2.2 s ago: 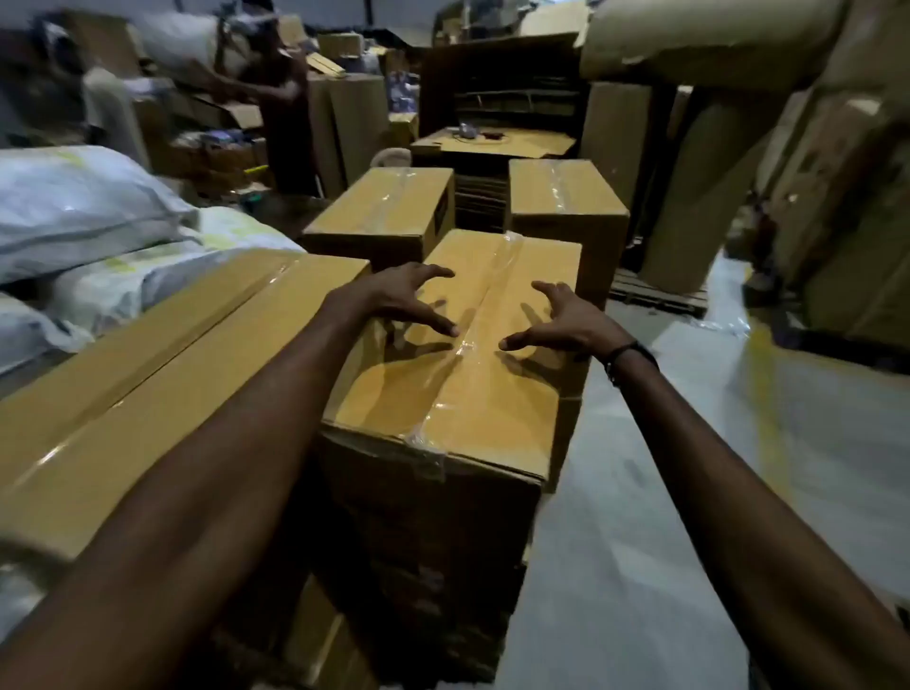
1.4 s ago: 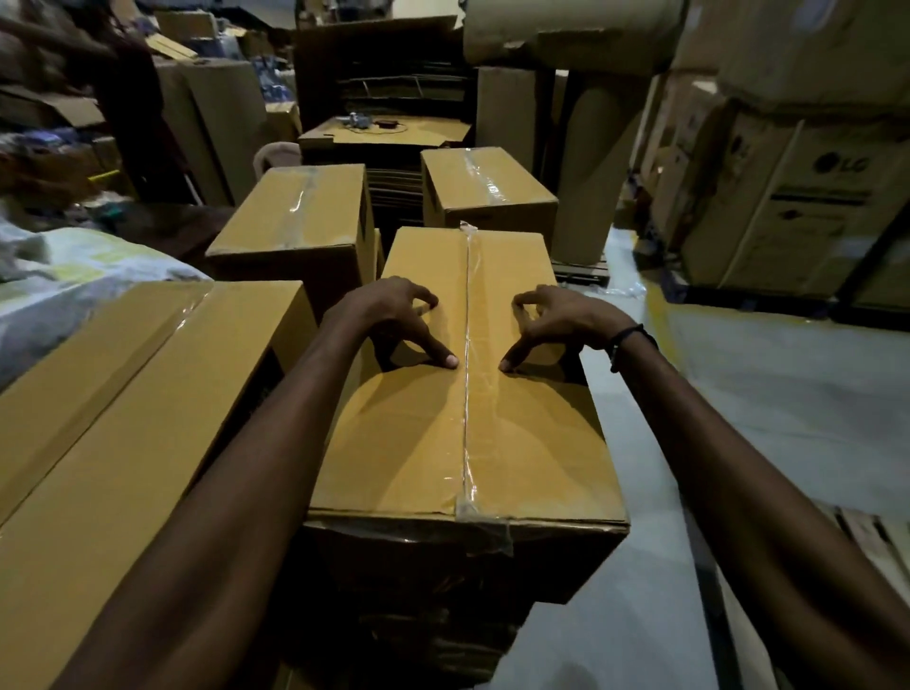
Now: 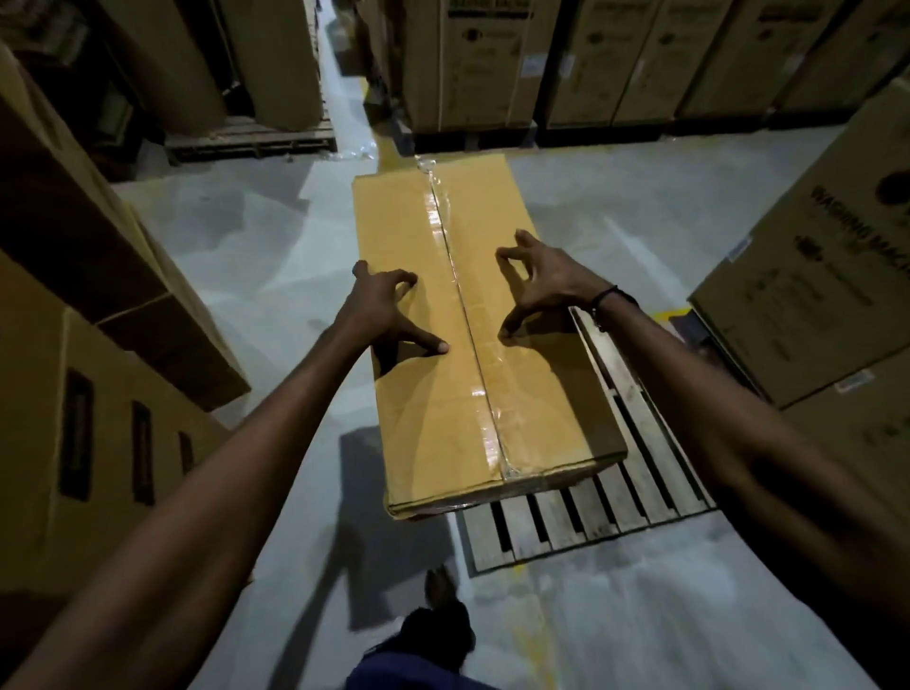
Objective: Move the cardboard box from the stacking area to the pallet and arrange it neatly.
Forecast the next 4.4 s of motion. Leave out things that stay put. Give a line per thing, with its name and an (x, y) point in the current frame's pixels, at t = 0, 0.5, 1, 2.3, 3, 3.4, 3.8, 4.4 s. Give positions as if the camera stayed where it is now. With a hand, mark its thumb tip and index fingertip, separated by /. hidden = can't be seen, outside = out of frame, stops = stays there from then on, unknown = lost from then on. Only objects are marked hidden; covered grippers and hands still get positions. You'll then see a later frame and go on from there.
taped brown cardboard box: (469, 334) (478, 310) (474, 333) (470, 357) (467, 353) (467, 351) (458, 343) (458, 343)
left hand: (449, 351)/(408, 279) (460, 323)/(434, 272) (469, 349)/(446, 315) (468, 404)/(455, 382) (463, 396)/(450, 380) (465, 394)/(454, 379) (445, 378)/(435, 368) (285, 390)/(267, 374)
right hand: (501, 328)/(502, 248) (504, 315)/(502, 255) (494, 342)/(492, 300) (494, 397)/(496, 369) (492, 391)/(496, 368) (494, 389)/(496, 367) (490, 354)/(493, 336) (381, 357)/(380, 327)

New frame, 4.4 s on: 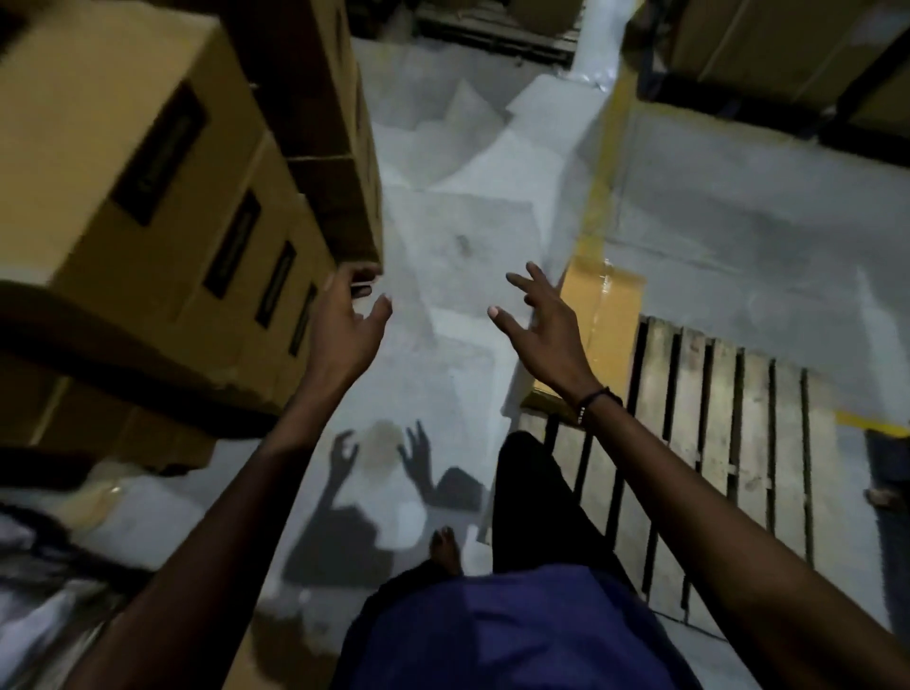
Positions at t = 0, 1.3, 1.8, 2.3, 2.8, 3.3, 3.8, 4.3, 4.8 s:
taped brown cardboard box: (114, 164) outside outside (143, 221) (428, 500) (552, 514) (595, 519) (581, 528) (563, 510)
left hand: (383, 293)/(375, 270) outside outside/(19, 91) (135, 248)/(186, 144) (376, 531)/(447, 382) (505, 548)/(528, 423) (560, 570)/(558, 464) (559, 565)/(551, 490) (543, 540)/(539, 478)
right hand: (491, 307)/(507, 275) (43, 149)/(91, 78) (27, 173)/(107, 102) (176, 276)/(271, 188) (422, 566)/(557, 463) (555, 574)/(642, 471) (596, 590)/(647, 492) (585, 576)/(615, 504) (565, 551)/(593, 491)

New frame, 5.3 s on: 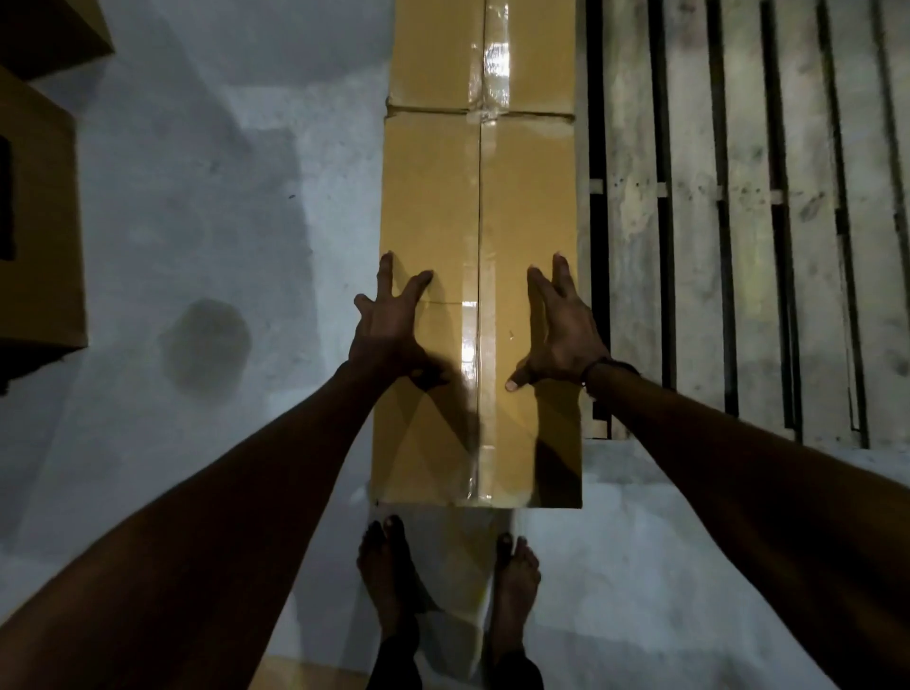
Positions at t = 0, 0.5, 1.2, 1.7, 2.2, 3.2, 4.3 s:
taped brown cardboard box: (481, 306) (478, 291) (481, 263) (481, 263) (479, 255) stops
left hand: (450, 378)/(425, 272) (457, 387)/(418, 306) (456, 373)/(423, 309) (438, 356)/(411, 305) outside/(100, 477) unknown
right hand: (500, 387)/(539, 267) (505, 395)/(540, 297) (514, 387)/(545, 306) (521, 366)/(563, 286) (856, 647)/outside unknown

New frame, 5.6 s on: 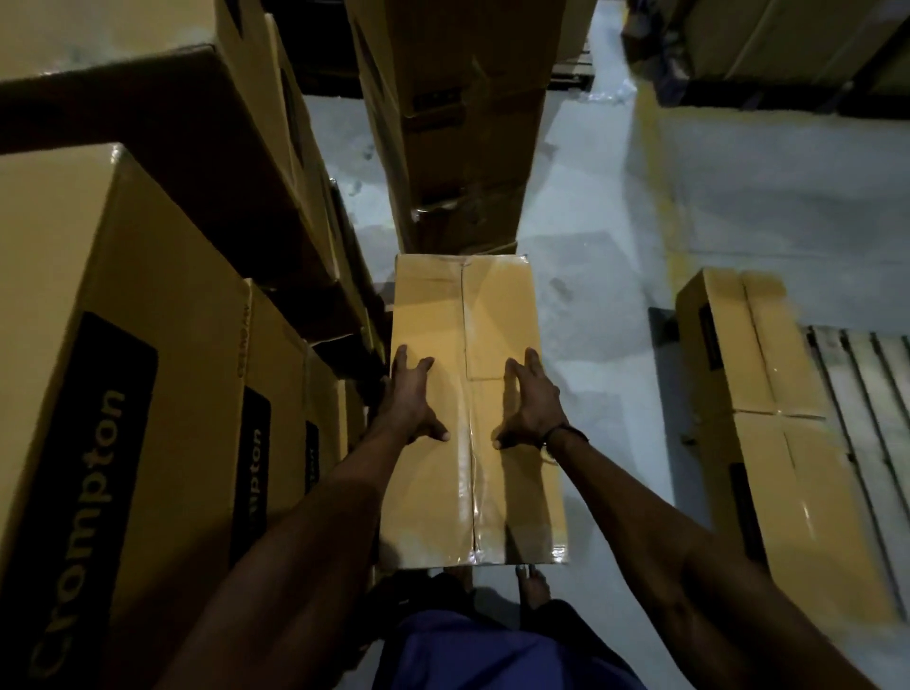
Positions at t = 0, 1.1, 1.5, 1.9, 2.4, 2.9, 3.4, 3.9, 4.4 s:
taped brown cardboard box: (469, 405) outside outside outside outside outside outside outside outside
left hand: (448, 439)/(426, 360) outside outside outside outside outside outside outside outside
right hand: (488, 447)/(516, 361) outside outside outside outside outside outside outside outside

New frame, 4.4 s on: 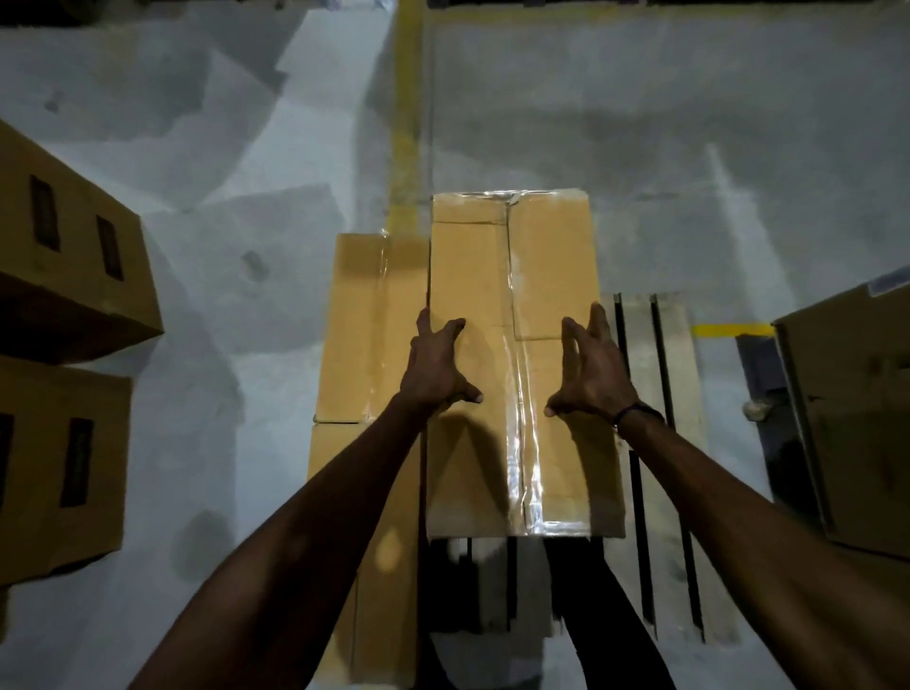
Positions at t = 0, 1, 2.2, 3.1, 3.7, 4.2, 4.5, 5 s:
taped brown cardboard box: (518, 363) (481, 340) (476, 332) stops
left hand: (489, 406)/(458, 321) (456, 357)/(440, 316) (436, 442)/(425, 389) (430, 435)/(426, 389) (367, 515)/(345, 475) outside outside outside
right hand: (538, 416)/(571, 318) (489, 370)/(508, 315) (481, 435)/(504, 392) (480, 434)/(501, 382) (456, 530)/(480, 476) outside outside outside

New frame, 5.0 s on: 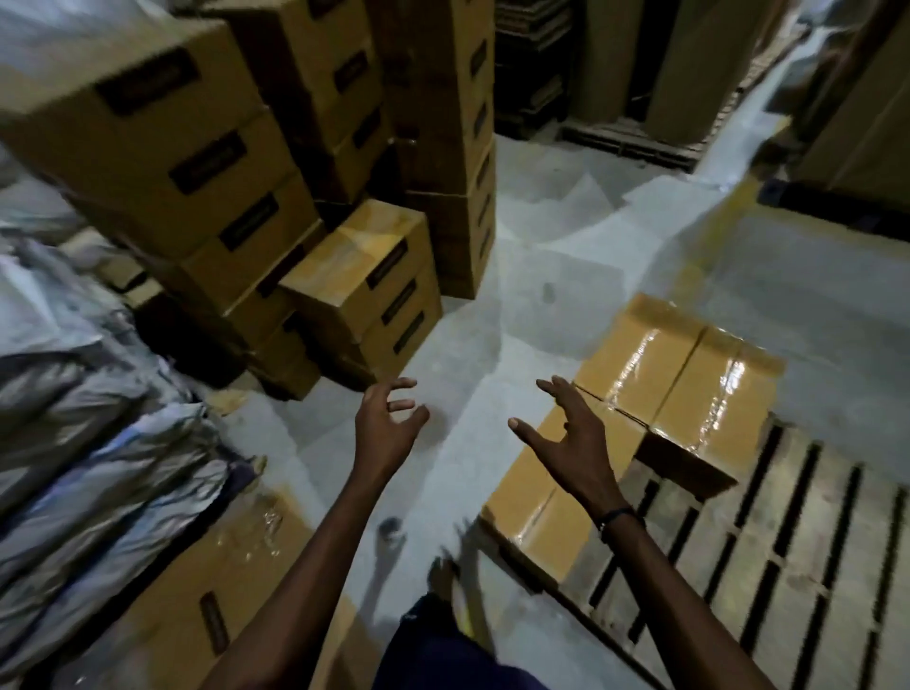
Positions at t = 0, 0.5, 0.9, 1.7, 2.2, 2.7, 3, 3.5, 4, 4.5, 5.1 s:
taped brown cardboard box: (121, 85) (121, 85) (121, 85) (121, 85) (98, 93) (99, 97) (127, 88) (274, 148) (426, 307) (575, 417) (717, 500)
left hand: (425, 407)/(418, 386) (264, 287)/(256, 272) (217, 198)/(212, 181) (64, 39)/(60, 20) (79, 69)/(102, 46) (73, 59)/(104, 39) (97, 48)/(133, 26) (241, 116)/(288, 87) (366, 260)/(459, 240) (514, 356)/(624, 335) (651, 459)/(739, 406)
right hand: (515, 422)/(537, 382) (322, 292)/(354, 258) (280, 209)/(311, 176) (123, 40)/(153, 13) (80, 42)/(137, 38) (99, 68)/(145, 45) (127, 64)/(178, 35) (246, 136)/(322, 96) (388, 307)/(500, 288) (542, 420)/(706, 430) (688, 516)/(875, 512)

